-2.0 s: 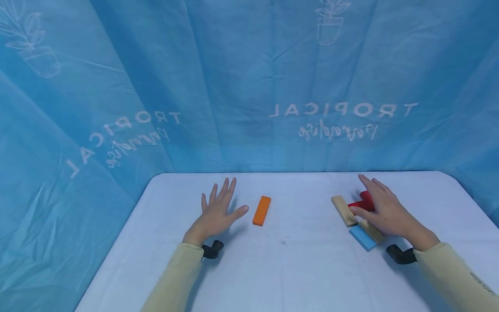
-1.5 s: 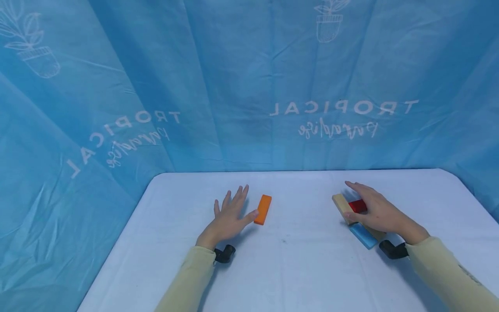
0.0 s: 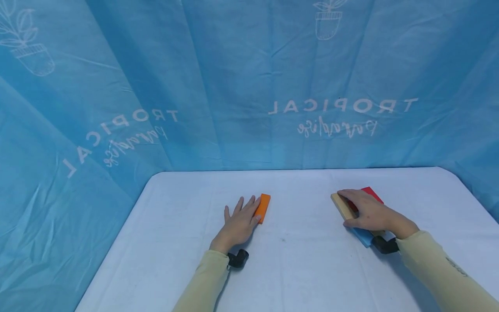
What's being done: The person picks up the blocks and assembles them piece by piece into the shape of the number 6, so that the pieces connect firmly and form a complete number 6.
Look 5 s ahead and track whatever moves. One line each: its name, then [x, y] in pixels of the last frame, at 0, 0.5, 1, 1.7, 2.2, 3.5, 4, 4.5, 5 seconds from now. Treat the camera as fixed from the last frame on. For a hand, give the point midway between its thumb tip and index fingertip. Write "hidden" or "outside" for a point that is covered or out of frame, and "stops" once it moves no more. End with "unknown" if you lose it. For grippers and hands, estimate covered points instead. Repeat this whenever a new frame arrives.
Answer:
natural wood block: [343, 207] [340, 207] [333, 201] [315, 194] [302, 190] [281, 183] [277, 181] stops
right hand: [334, 208] [330, 206] [322, 200] [305, 193] [293, 189] [273, 182] [269, 180] [265, 179] [265, 180]

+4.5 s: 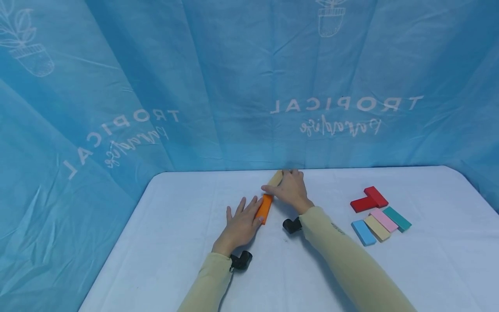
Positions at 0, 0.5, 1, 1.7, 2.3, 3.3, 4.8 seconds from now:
right hand: [267, 179] [267, 180] [268, 182] [270, 181] [271, 181] [288, 185] [350, 230]

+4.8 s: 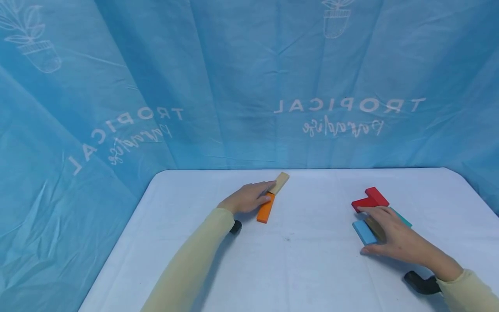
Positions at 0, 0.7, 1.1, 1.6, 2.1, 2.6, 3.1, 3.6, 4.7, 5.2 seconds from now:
light blue block: [364, 233] [364, 232] [363, 231] [354, 229] [336, 230] [319, 229] [306, 230] [291, 233] [269, 234] [264, 232]
right hand: [352, 230] [352, 234] [351, 232] [342, 230] [325, 231] [309, 229] [296, 232] [282, 234] [260, 235] [255, 233]

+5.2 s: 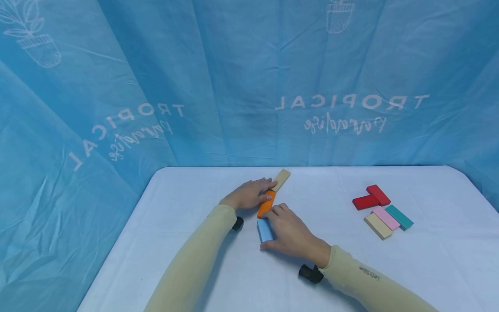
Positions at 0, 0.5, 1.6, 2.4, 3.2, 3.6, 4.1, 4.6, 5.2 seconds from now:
right hand: [256, 231] [254, 230] [253, 229] [253, 231] [252, 231] [261, 229] [290, 220] [317, 215] [339, 205]

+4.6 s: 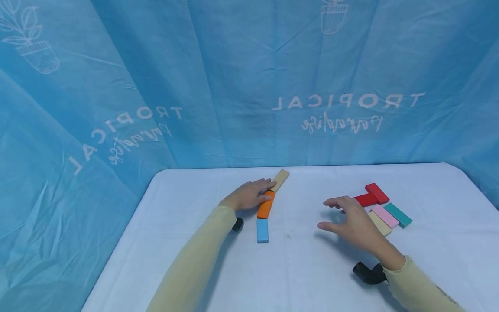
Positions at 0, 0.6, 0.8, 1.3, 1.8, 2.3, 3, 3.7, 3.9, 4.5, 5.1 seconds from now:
red block: [365, 200] [365, 200] [365, 200] [364, 199] [363, 199] [359, 201] [358, 202] [343, 203] [336, 206] [316, 223] [302, 235]
right hand: [316, 214] [337, 204] [342, 202] [354, 200] [358, 201] [352, 202] [352, 205] [338, 203] [331, 207] [310, 223] [294, 235]

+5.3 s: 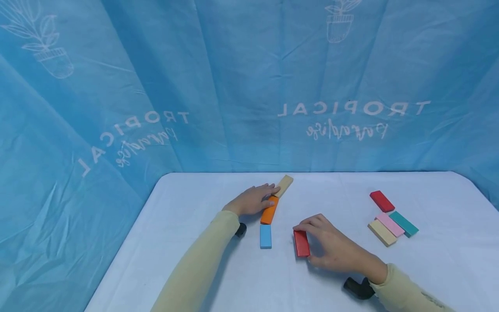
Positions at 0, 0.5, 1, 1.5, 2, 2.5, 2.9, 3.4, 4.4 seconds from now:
red block: [302, 244] [293, 252] [285, 261] [279, 265] [276, 265] [276, 264] [276, 263] [276, 262] [278, 259]
right hand: [294, 243] [285, 251] [278, 259] [272, 262] [270, 262] [269, 262] [268, 263] [269, 262] [271, 259]

